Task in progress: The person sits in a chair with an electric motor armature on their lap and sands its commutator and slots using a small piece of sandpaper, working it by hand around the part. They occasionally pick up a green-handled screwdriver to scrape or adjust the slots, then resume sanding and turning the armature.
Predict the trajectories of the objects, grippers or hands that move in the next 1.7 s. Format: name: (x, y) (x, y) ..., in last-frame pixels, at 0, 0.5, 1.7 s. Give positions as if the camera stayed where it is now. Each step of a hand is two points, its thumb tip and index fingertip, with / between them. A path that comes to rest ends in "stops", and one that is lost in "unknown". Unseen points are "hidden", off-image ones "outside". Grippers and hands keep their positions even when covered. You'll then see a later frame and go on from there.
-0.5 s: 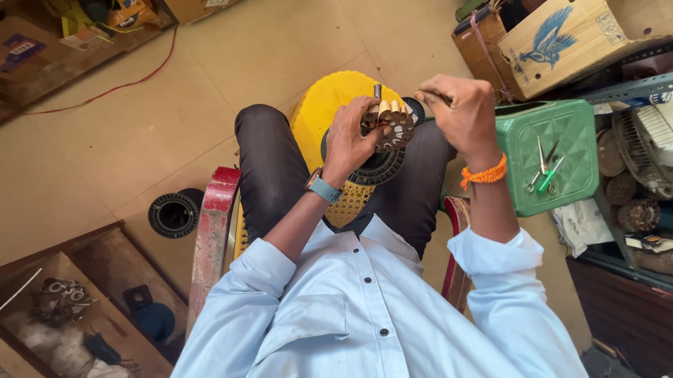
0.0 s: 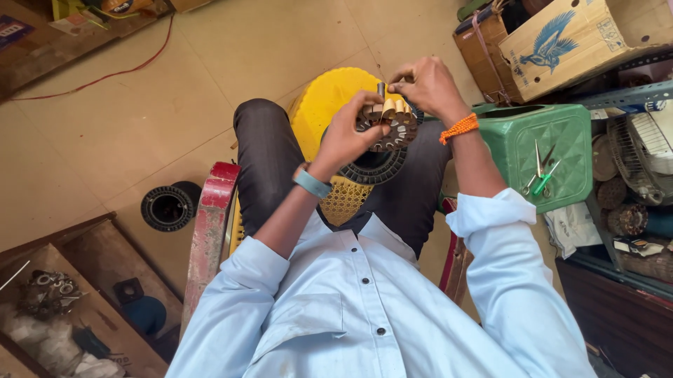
small piece of sandpaper: (396, 84) (391, 72) (390, 163)
left hand: (387, 128)/(379, 97) (381, 84)/(374, 48) (369, 92)/(372, 80)
right hand: (392, 86)/(392, 79) (387, 72)/(389, 65) (379, 155)/(381, 156)

